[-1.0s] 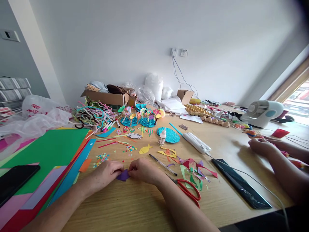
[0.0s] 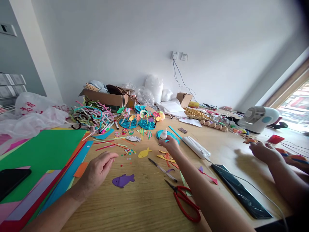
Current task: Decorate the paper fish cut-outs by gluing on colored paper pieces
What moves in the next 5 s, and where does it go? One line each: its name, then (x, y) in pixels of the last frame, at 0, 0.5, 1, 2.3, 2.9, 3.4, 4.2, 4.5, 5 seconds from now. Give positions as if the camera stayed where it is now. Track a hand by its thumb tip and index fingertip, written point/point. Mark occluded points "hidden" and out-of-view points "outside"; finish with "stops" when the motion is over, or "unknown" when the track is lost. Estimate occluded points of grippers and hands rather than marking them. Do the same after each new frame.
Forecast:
white glue bottle: (164, 137) (133, 168) (138, 187) (142, 150) (137, 153) (139, 153) (143, 153) (144, 153) (138, 159)
left hand: (112, 159)/(117, 157) (133, 173)/(139, 162) (131, 178)/(136, 179) (104, 184)/(111, 192) (105, 182)/(112, 190) (106, 179)/(109, 187) (106, 182)/(109, 189) (106, 181)/(110, 188) (105, 180)/(119, 187)
right hand: (159, 141)/(161, 139) (128, 179)/(129, 172) (135, 199)/(143, 183) (148, 148)/(145, 151) (138, 156)/(139, 154) (140, 155)/(140, 156) (141, 157)/(141, 157) (139, 159)/(141, 159) (133, 164)/(137, 163)

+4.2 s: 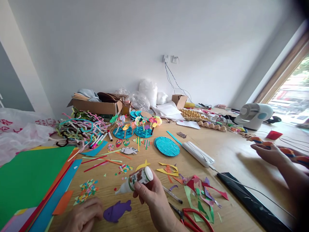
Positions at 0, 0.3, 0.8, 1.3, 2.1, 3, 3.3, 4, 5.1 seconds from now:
white glue bottle: (137, 180) (137, 182) (133, 187) (126, 194) (130, 193) (124, 198) (123, 199) (121, 202) (125, 198)
left hand: (95, 215)/(99, 225) (95, 215)/(99, 225) (92, 217)/(110, 223) (93, 221)/(114, 225) (97, 217)/(109, 223) (106, 219)/(117, 222) (107, 218)/(117, 220) (98, 221)/(116, 222) (95, 221)/(115, 221)
right hand: (135, 183)/(136, 179) (132, 188)/(136, 184) (126, 194)/(131, 190) (117, 203)/(122, 199) (121, 202)/(126, 196) (113, 208)/(122, 202) (111, 211)/(120, 204) (109, 211)/(120, 207) (115, 206)/(125, 202)

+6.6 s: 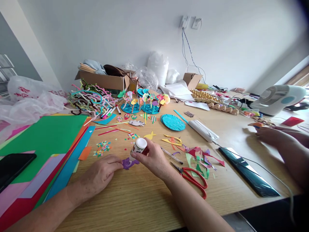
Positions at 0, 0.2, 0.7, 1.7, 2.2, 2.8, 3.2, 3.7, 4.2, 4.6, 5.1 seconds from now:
white glue bottle: (138, 148) (134, 150) (137, 149) (134, 153) (131, 155) (137, 150) (139, 149) (134, 151) (138, 150) (134, 153) (138, 149)
right hand: (130, 155)/(136, 151) (127, 156)/(133, 151) (129, 156)/(136, 152) (126, 160)/(132, 155) (125, 162)/(130, 156) (130, 158)/(135, 154) (132, 156)/(137, 153) (127, 159)/(132, 153) (132, 156)/(137, 154) (127, 162)/(133, 157) (132, 155)/(137, 152)

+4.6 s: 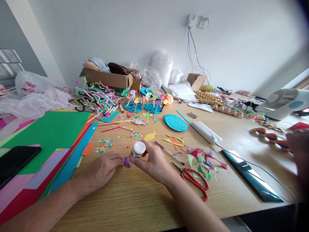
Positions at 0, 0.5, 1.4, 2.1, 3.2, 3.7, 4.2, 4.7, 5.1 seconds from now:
white glue bottle: (137, 151) (141, 147) (140, 148) (137, 148) (142, 147) (135, 151) (140, 149) (152, 137) (147, 138)
left hand: (112, 164)/(126, 167) (112, 163)/(124, 168) (112, 162)/(125, 168) (113, 162)/(126, 166) (114, 162)/(125, 168) (115, 162)/(127, 166) (115, 162)/(125, 168) (111, 157)/(122, 161) (142, 160)/(143, 142)
right hand: (130, 159)/(136, 154) (134, 153)/(139, 150) (133, 153)/(138, 150) (130, 156)/(134, 150) (135, 153)/(140, 150) (128, 159)/(133, 153) (132, 156)/(137, 152) (154, 134)/(153, 133) (155, 134)/(151, 135)

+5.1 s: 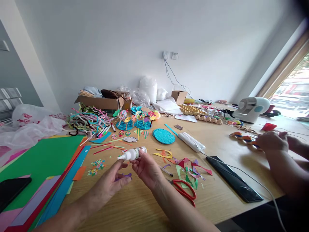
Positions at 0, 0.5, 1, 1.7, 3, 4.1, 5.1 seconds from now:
white glue bottle: (133, 154) (132, 160) (155, 135) stops
left hand: (129, 176)/(131, 158) (140, 168)/(137, 165) (118, 171)/(124, 171) (89, 154)/(92, 153) (94, 157)/(96, 159) (116, 155)/(121, 157) (115, 155)/(119, 158)
right hand: (139, 149)/(137, 151) (132, 170)/(135, 157) (152, 138)/(153, 137) (159, 139)/(160, 138) unknown

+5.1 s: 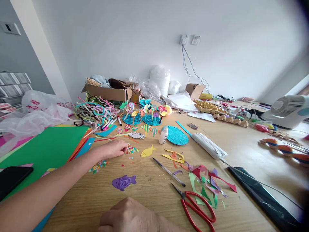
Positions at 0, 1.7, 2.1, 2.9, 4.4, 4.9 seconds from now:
left hand: (120, 152)/(123, 155) (125, 151)/(127, 154) (128, 149)/(129, 152) (127, 149)/(128, 152) (129, 162)/(130, 159) (128, 165)/(130, 163)

